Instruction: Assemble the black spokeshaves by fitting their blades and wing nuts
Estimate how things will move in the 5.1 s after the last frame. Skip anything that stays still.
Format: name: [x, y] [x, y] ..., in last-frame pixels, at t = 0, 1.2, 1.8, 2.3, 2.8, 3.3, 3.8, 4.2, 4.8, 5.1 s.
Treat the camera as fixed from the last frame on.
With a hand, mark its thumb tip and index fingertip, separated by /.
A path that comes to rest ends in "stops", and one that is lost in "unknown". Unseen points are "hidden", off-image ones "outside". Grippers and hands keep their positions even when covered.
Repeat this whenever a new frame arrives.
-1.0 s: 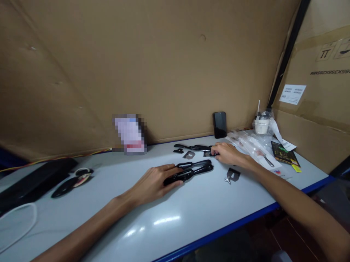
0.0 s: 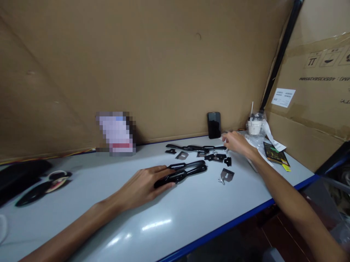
black spokeshave body: [178, 176] [188, 185] [188, 183] [188, 184] [189, 184] [186, 185] [188, 183] [187, 184] [187, 185] [185, 187]
slotted steel blade: [227, 175] [194, 166] [189, 186] [188, 185] [190, 185] hidden hidden hidden hidden hidden
black blade cap: [210, 157] [210, 157] [210, 157] [210, 157] [210, 156] [185, 184] [189, 183] [188, 184] [187, 185] [185, 187]
silver wing nut: [221, 181] [221, 181] [221, 181] [221, 181] [221, 181] [221, 181] [221, 181] [216, 180] [191, 181] [188, 186]
left hand: [174, 181]/[177, 173] [182, 190]/[185, 181] [181, 191]/[186, 185] [185, 192]/[187, 179] [185, 189]/[188, 177] [187, 192]/[183, 181] [184, 191]/[186, 177] [187, 193]/[186, 178] [187, 192]/[182, 185] [187, 192]/[181, 187]
right hand: [228, 144]/[223, 144] [191, 168]/[191, 161] [186, 173]/[180, 179] [210, 143]/[205, 146] [213, 160]/[209, 157] [188, 183]/[188, 181] [215, 173]/[215, 171] [221, 184]/[215, 185] [189, 178]/[188, 183] [187, 181]/[188, 187]

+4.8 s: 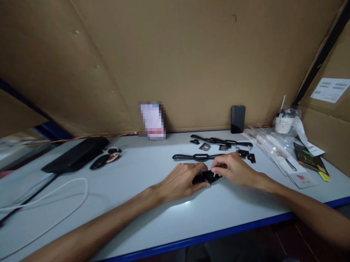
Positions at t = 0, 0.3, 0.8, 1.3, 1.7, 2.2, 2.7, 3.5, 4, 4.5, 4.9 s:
right hand: [213, 169]/[212, 174] [210, 172]/[211, 178] [208, 177]/[210, 183] [211, 174]/[209, 179] [211, 179]/[207, 178] [210, 183]/[210, 178] [210, 179]/[207, 178] [213, 178]/[215, 184] [211, 176]/[213, 185] [212, 174]/[214, 183] [214, 174]/[216, 183]

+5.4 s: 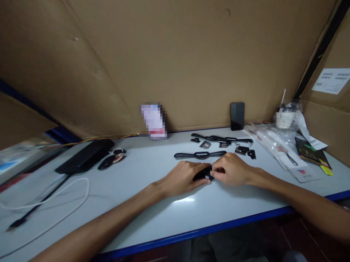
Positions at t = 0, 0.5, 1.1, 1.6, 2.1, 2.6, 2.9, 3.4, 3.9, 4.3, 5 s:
black spokeshave body: [207, 173] [211, 171] [208, 173] [206, 172] [208, 174] [207, 173] [211, 172] [196, 142] [178, 141] [181, 140] [179, 142]
black blade cap: [208, 174] [212, 173] [210, 174] [211, 174] [211, 175] [210, 174] [213, 172] [197, 143] hidden hidden hidden
silver wing nut: [211, 174] [211, 174] [211, 175] [211, 175] [211, 176] [210, 174] [212, 174] hidden hidden hidden [180, 140]
left hand: [211, 180]/[210, 169] [210, 180]/[211, 168] [211, 180]/[208, 172] [212, 180]/[211, 170] [212, 182]/[209, 173] [213, 181]/[207, 173] [213, 181]/[210, 167] [194, 150]/[190, 138] [178, 144]/[174, 141] [179, 142]/[180, 142] [194, 161]/[201, 154]
right hand: [214, 173]/[217, 181] [220, 171]/[218, 170] [215, 174]/[210, 173] [213, 171]/[216, 178] [215, 175]/[208, 174] [214, 176]/[209, 176] [211, 166]/[209, 164] [236, 127]/[235, 129] [238, 134]/[235, 133] [233, 141]/[231, 143] [247, 137]/[245, 135]

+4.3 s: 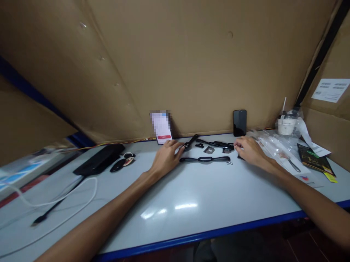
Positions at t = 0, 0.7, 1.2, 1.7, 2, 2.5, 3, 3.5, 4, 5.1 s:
black spokeshave body: [205, 159] [205, 161] [208, 163] [208, 164] [208, 164] [210, 169] [215, 176] stops
slotted steel blade: [243, 155] [243, 155] [242, 156] [235, 159] [235, 156] [239, 150] [215, 166] [217, 177] stops
silver wing nut: [230, 163] [230, 163] [230, 163] [230, 163] [230, 163] [230, 163] [234, 163] [239, 164] [243, 164] [217, 176]
left hand: [184, 148]/[185, 147] [197, 166]/[205, 159] [202, 165]/[203, 164] [202, 168]/[204, 164] [203, 164]/[204, 165] [202, 172]/[204, 168] [205, 178]/[209, 175] [208, 178]/[215, 176] [206, 177]/[213, 180] [208, 178]/[213, 179]
right hand: [236, 146]/[234, 148] [249, 143]/[247, 141] [243, 160]/[242, 155] [241, 153]/[240, 148] [235, 164]/[232, 156] [238, 149]/[237, 150] [217, 166]/[217, 160] [219, 168]/[218, 170] [244, 162]/[240, 159] [219, 174]/[214, 180]

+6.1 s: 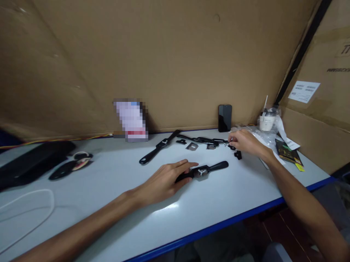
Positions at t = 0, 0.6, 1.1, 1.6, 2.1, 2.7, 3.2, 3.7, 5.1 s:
black blade cap: [238, 154] [238, 154] [238, 154] [222, 147] [202, 171] [202, 171] [201, 173] [201, 174] [197, 175]
silver wing nut: [201, 172] [201, 170] [222, 151] [222, 151] [222, 151] [220, 149] [203, 164] [203, 170] hidden
left hand: [190, 176]/[200, 166] [190, 175]/[197, 177] [191, 175]/[198, 175] [190, 176]/[194, 171] [190, 176]/[192, 172] [190, 176]/[199, 176] [189, 176]/[198, 179] [189, 176]/[199, 179] [189, 176]/[192, 171]
right hand: [232, 143]/[228, 145] [200, 174]/[197, 177] [229, 145]/[234, 150] [221, 147]/[222, 150] [225, 139]/[223, 143] [221, 149]/[219, 151] [208, 164]/[199, 166] [208, 170]/[198, 172] [210, 175]/[198, 178]

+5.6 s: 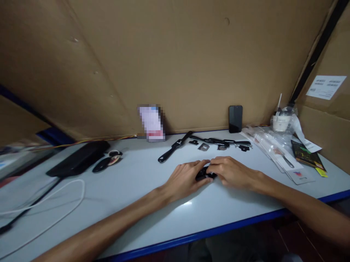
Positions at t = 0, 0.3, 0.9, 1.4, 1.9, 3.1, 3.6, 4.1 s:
left hand: [209, 177]/[207, 167] [207, 176]/[205, 171] [203, 176]/[205, 169] stops
right hand: [220, 174]/[210, 179] [218, 175]/[207, 177] [212, 173]/[205, 173] [207, 171]/[205, 174] [211, 172]/[205, 172] [207, 173]/[212, 174] [209, 163]/[215, 172] [207, 170]/[214, 177]

